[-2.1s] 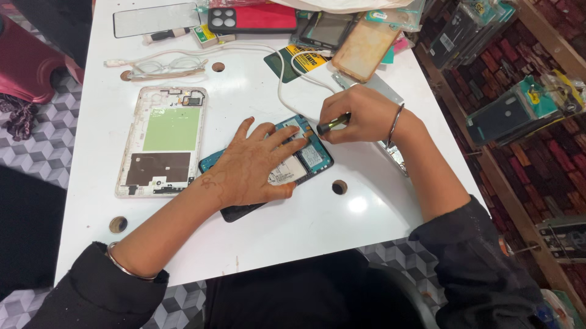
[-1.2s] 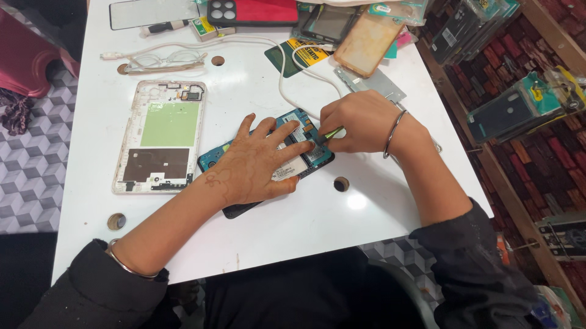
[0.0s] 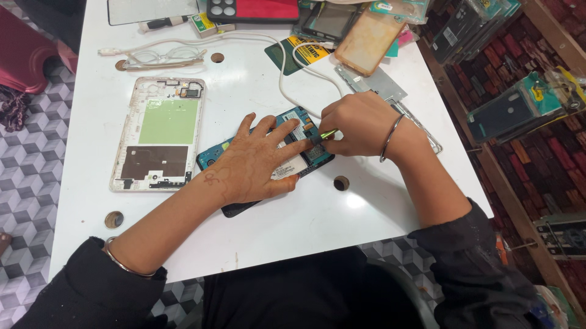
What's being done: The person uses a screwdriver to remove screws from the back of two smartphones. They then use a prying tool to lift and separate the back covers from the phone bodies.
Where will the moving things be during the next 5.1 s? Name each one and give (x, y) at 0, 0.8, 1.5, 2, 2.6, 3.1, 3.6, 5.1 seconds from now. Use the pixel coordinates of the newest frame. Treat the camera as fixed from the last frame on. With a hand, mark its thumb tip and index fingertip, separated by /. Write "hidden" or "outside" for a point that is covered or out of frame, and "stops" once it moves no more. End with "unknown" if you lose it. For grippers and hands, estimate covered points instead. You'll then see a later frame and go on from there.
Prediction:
green and black screwdriver: (330, 134) (331, 128) (328, 131) (329, 130) (334, 128) (333, 129) (335, 129) (331, 92)
right hand: (332, 145)/(328, 138) (328, 143)/(324, 134) (329, 144)/(322, 137) (326, 139)/(319, 130) (323, 141)/(316, 133) (323, 143)/(315, 136) (327, 143)/(320, 136) (335, 108)/(322, 53)

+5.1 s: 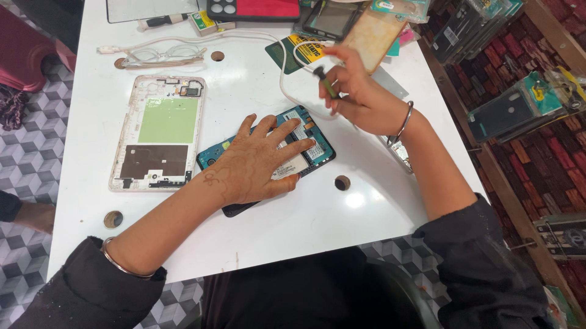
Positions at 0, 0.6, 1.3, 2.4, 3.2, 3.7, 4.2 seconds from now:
green and black screwdriver: (331, 90) (337, 74) (331, 74) (333, 67) (327, 70) (326, 70) (333, 68)
opened phone with blue circuit board: (266, 161) (266, 162) (266, 154) (255, 123) stops
left hand: (295, 181)/(311, 144) (304, 189)/(311, 145) (300, 174)/(313, 140) (282, 144)/(296, 117) stops
right hand: (334, 107)/(323, 52) (324, 84)/(348, 36) (332, 101)/(333, 34) (326, 95)/(348, 23) (323, 98)/(341, 25) (322, 98)/(341, 26) (322, 95)/(352, 28)

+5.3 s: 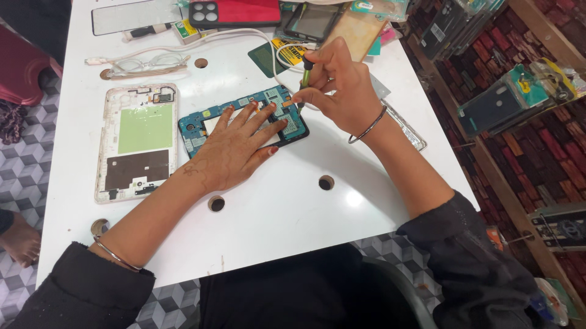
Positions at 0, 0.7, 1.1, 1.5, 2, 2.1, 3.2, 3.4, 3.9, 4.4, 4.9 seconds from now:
green and black screwdriver: (305, 83) (306, 81) (308, 81) (307, 79) (306, 78) (305, 79) (307, 80) (306, 79) (314, 72) (322, 68) (321, 71)
left hand: (274, 151)/(283, 122) (274, 150)/(283, 122) (274, 150)/(283, 123) (276, 151)/(284, 123) (277, 151)/(285, 122) (277, 150)/(286, 121) (283, 146)/(292, 123) stops
right hand: (297, 91)/(314, 58) (292, 94)/(327, 58) (299, 80)/(327, 57) (303, 84)/(321, 53) (300, 86)/(319, 50) (304, 78)/(315, 53) (291, 90)/(320, 45) (295, 89)/(314, 51) (305, 67)/(335, 35) (316, 57)/(342, 26) (316, 61)/(342, 28)

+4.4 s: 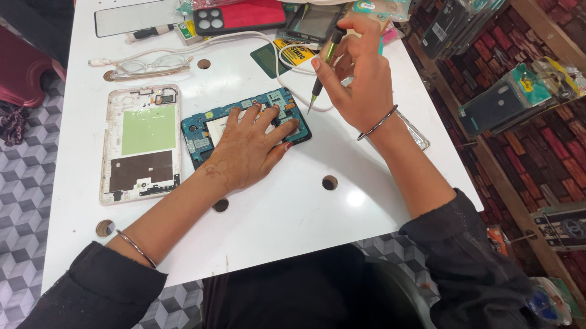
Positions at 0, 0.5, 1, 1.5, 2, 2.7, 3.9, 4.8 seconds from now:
left hand: (287, 147)/(294, 123) (287, 147)/(294, 123) (286, 147)/(294, 122) (286, 147)/(295, 123) (285, 147)/(293, 124) (285, 147)/(293, 123) (285, 147)/(294, 123) (171, 87)/(157, 71)
right hand: (318, 59)/(345, 28) (318, 62)/(344, 30) (318, 63)/(342, 27) (317, 65)/(342, 30) (317, 66)/(341, 29) (316, 66)/(340, 30) (318, 65)/(343, 30) (314, 74)/(331, 48)

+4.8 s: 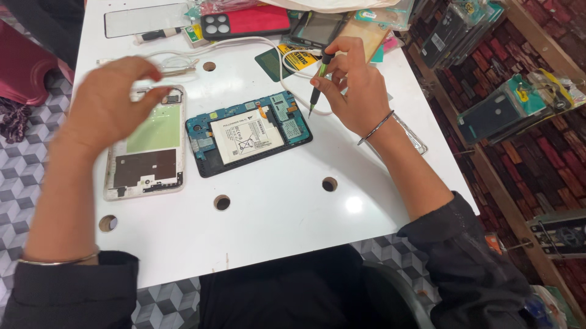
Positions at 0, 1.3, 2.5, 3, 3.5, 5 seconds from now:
green and black screwdriver: (319, 83) (324, 84) (321, 100) (327, 88) (326, 84) (355, 65)
opened phone with blue circuit board: (248, 133) (248, 133) (258, 140) (274, 158) (295, 159) (293, 159)
left hand: (171, 90)/(157, 74) (171, 96)/(168, 91) (253, 181)/(241, 117) (269, 155)/(252, 145) (280, 200)/(284, 177) (273, 200)/(261, 137)
right hand: (312, 80)/(330, 55) (324, 84)/(318, 55) (309, 151)/(300, 85) (314, 138)/(309, 70) (305, 118)/(309, 62) (344, 91)/(371, 23)

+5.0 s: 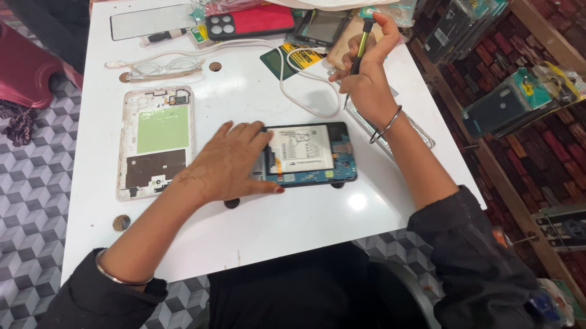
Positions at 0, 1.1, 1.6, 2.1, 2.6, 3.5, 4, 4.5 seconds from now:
green and black screwdriver: (358, 60) (337, 66) (332, 77) (325, 78) (317, 84) (315, 82) (305, 89) (306, 85)
opened phone with blue circuit board: (298, 154) (265, 148) (263, 150) (252, 143) stops
left hand: (279, 195)/(266, 134) (303, 198)/(313, 141) (305, 182)/(314, 150) (290, 168)/(301, 139) stops
right hand: (347, 86)/(374, 18) (328, 74)/(340, 32) (320, 95)/(345, 40) (312, 96)/(340, 39) (306, 102)/(329, 50) (302, 104)/(326, 48) (296, 105)/(309, 55) (316, 99)/(307, 50)

